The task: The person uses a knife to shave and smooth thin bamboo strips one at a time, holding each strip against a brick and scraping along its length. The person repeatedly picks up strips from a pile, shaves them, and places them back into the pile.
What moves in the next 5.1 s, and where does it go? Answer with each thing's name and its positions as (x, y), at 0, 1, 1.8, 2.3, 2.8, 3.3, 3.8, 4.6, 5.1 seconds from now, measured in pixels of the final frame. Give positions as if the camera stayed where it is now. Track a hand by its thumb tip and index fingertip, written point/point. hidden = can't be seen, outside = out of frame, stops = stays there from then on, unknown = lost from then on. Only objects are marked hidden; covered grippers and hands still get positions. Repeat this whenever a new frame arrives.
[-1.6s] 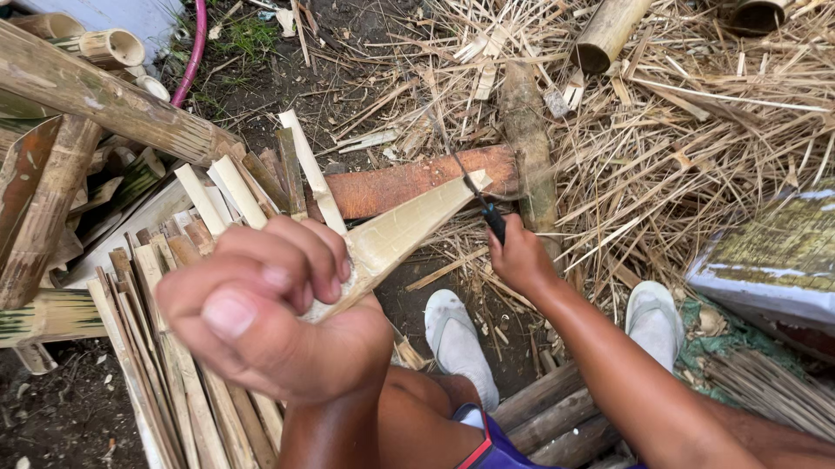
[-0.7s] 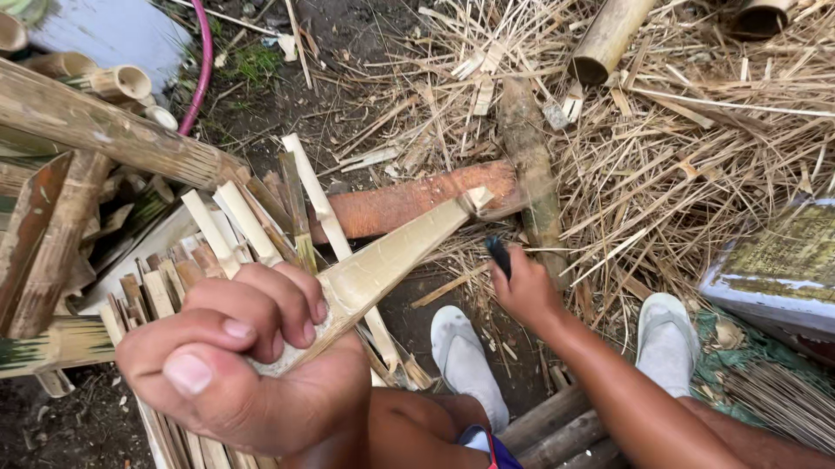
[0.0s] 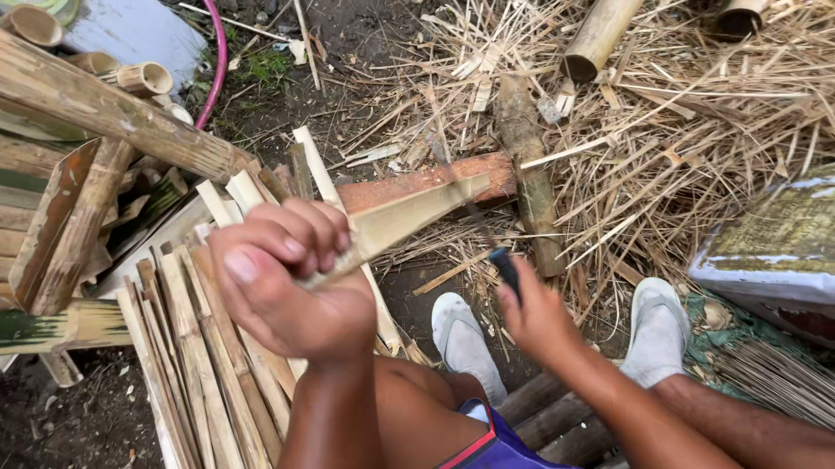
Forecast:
long knife with blue-black handle: (472, 211) (429, 251) (457, 200) (489, 195) (418, 239) (488, 201) (447, 216) (501, 206) (431, 212)
pale bamboo strip: (378, 229) (377, 263) (335, 229) (308, 214) (323, 227) (329, 208) (289, 236) (297, 237) (284, 206)
left hand: (234, 257)/(293, 258) (262, 320)/(312, 304) (202, 285)/(262, 284) (114, 226)/(166, 191) (168, 244)/(263, 229) (181, 230)/(270, 218) (233, 223)/(315, 251) (221, 223)/(305, 236) (285, 260)/(256, 215)
right hand: (504, 289)/(510, 260) (464, 280)/(475, 253) (480, 249)/(488, 233) (508, 247)/(522, 242) (459, 302)/(466, 272) (492, 252)/(506, 250) (482, 295)/(488, 278) (515, 267)/(527, 266) (469, 294)/(479, 273)

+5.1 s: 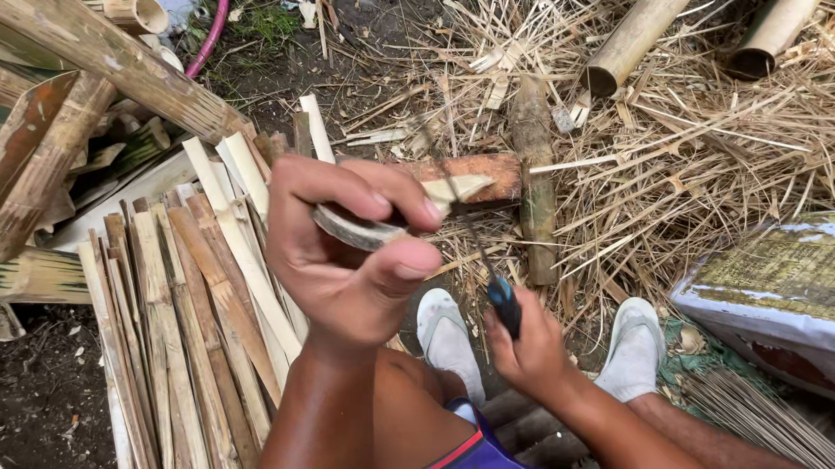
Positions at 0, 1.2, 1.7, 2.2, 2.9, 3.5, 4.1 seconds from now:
long knife with blue-black handle: (467, 224) (484, 192) (486, 202) (511, 233) (528, 249) (525, 259) (444, 248)
pale bamboo strip: (411, 205) (410, 219) (417, 198) (428, 190) (461, 297) (379, 164) (424, 268)
left hand: (417, 264)/(366, 207) (359, 217)/(340, 225) (363, 203)/(343, 203) (338, 132)/(326, 139) (476, 247)/(485, 221) (450, 177)/(448, 169) (309, 242)/(352, 257)
right hand: (494, 313)/(505, 293) (500, 286)/(509, 278) (505, 283)/(516, 274) (517, 294)/(531, 290) (540, 316)/(547, 318) (536, 320)/(546, 321) (492, 335)/(501, 304)

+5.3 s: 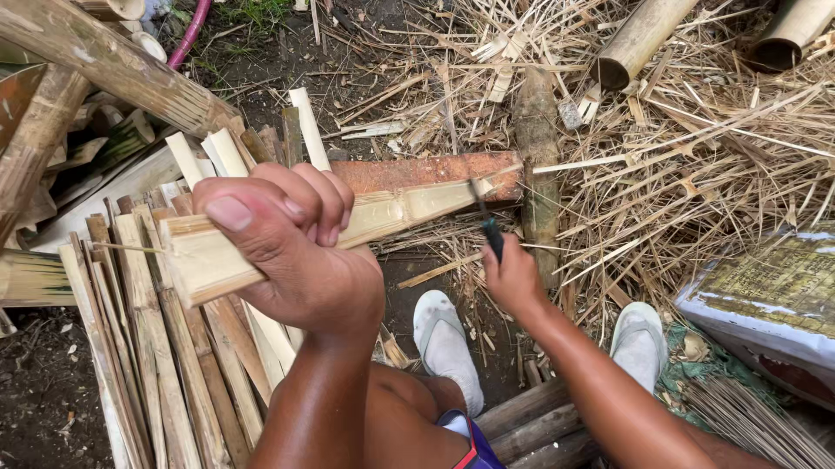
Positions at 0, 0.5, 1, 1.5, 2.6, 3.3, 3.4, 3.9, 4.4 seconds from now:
long knife with blue-black handle: (475, 193) (441, 206) (489, 187) (494, 194) (471, 203) (474, 181) (461, 182) (502, 188) (488, 190)
pale bamboo strip: (359, 219) (355, 213) (356, 208) (352, 206) (330, 170) (336, 181) (330, 180) (337, 165) (360, 159)
left hand: (211, 202)/(279, 217) (214, 195)/(283, 214) (225, 190)/(285, 201) (208, 167)/(267, 185) (255, 99)/(303, 135) (315, 130)/(324, 170) (309, 130)/(319, 165) (287, 106)/(303, 142) (319, 170)/(361, 103)
right hand: (485, 252)/(494, 249) (475, 257)/(481, 245) (493, 232)/(501, 224) (507, 242)/(522, 237) (476, 256)/(484, 249) (488, 264)/(500, 257) (487, 284)/(499, 270) (506, 252)/(518, 251) (501, 263)/(514, 264)

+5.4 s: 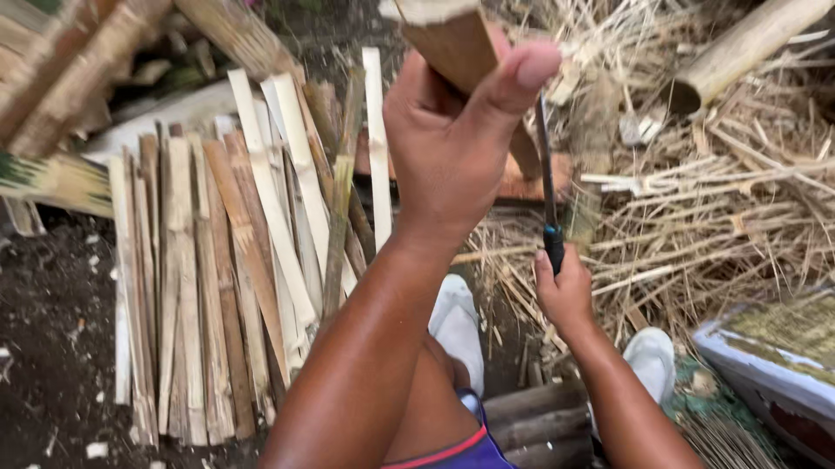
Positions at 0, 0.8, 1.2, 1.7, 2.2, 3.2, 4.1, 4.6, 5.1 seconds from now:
long knife with blue-black handle: (547, 182) (548, 222) (555, 229) (559, 237) (564, 240) (596, 260) (582, 232) (579, 220) (587, 219)
pale bamboo strip: (489, 85) (526, 105) (320, 166) (200, 247) (216, 236) hidden hidden hidden hidden
greenish-brown bamboo strip: (342, 189) (342, 189) (342, 189) (342, 189) (349, 178) (461, 118) (532, 237) (635, 301) (662, 294)
left hand: (536, 85)/(519, 105) (544, 150)/(526, 127) (254, 102)/(249, 104) (228, 295)/(186, 290) (347, 284)/(332, 271) (500, 130)/(464, 97) (519, 248)/(526, 249) (695, 389)/(661, 361) (733, 402)/(680, 363)
right hand: (539, 260)/(549, 264) (546, 281)/(552, 273) (557, 291)/(564, 309) (559, 301)/(571, 315) (565, 308)/(578, 319) (590, 317)/(592, 337) (581, 359)/(591, 333) (581, 364)/(594, 338) (598, 388)/(603, 365)

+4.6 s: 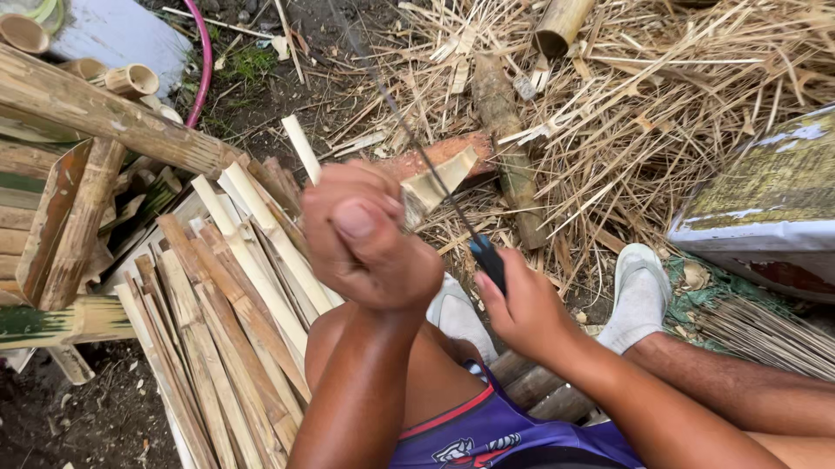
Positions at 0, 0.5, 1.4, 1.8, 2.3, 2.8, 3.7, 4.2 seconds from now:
long knife with blue-black handle: (431, 169) (428, 165) (402, 157) (416, 196) (454, 182) (450, 182) (425, 197) (490, 198)
greenish-brown bamboo strip: (417, 195) (418, 175) (409, 155) (381, 128) (347, 147) (325, 134) (318, 92) (287, 153)
left hand: (345, 204)/(379, 211) (350, 198)/(383, 205) (300, 147)/(345, 169) (265, 139)/(318, 164) (253, 164)/(306, 183) (244, 169)/(294, 180) (200, 142)/(249, 165) (91, 109)/(166, 101)
right hand: (479, 276)/(488, 254) (491, 286)/(495, 270) (472, 270)/(478, 255) (464, 267)/(470, 250) (468, 228)/(478, 232) (466, 228)/(474, 218) (464, 234)/(468, 224) (511, 255)/(522, 240)

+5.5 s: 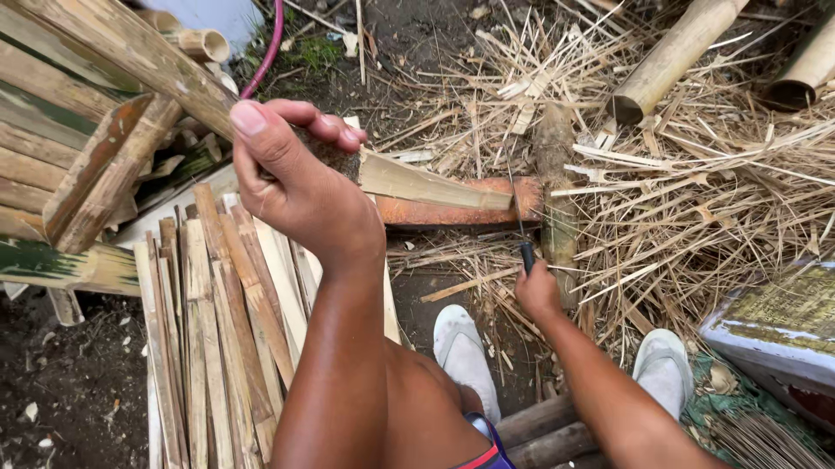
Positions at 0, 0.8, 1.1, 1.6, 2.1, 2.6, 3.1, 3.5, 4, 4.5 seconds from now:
long knife with blue-black handle: (518, 215) (489, 195) (500, 205) (494, 193) (485, 177) (507, 212) (463, 167) (465, 183) (499, 194) (522, 227)
greenish-brown bamboo strip: (385, 176) (413, 196) (397, 185) (397, 172) (394, 169) (381, 177) (396, 168) (390, 163) (402, 157) (467, 169)
left hand: (241, 119)/(315, 129) (339, 121)/(401, 175) (315, 120)/(387, 164) (362, 135)/(371, 125) (381, 175)/(375, 150) (330, 164)/(339, 143) (365, 135)/(349, 145) (354, 132)/(341, 145) (346, 111)/(338, 125) (353, 158)/(353, 124)
right hand: (516, 268)/(529, 269) (495, 280)/(508, 272) (515, 292)/(524, 286) (507, 287)/(517, 283) (506, 290)/(514, 281) (519, 286)/(530, 287) (480, 284)/(492, 274) (496, 299)/(505, 286) (500, 267)/(513, 264) (536, 293)/(546, 291)

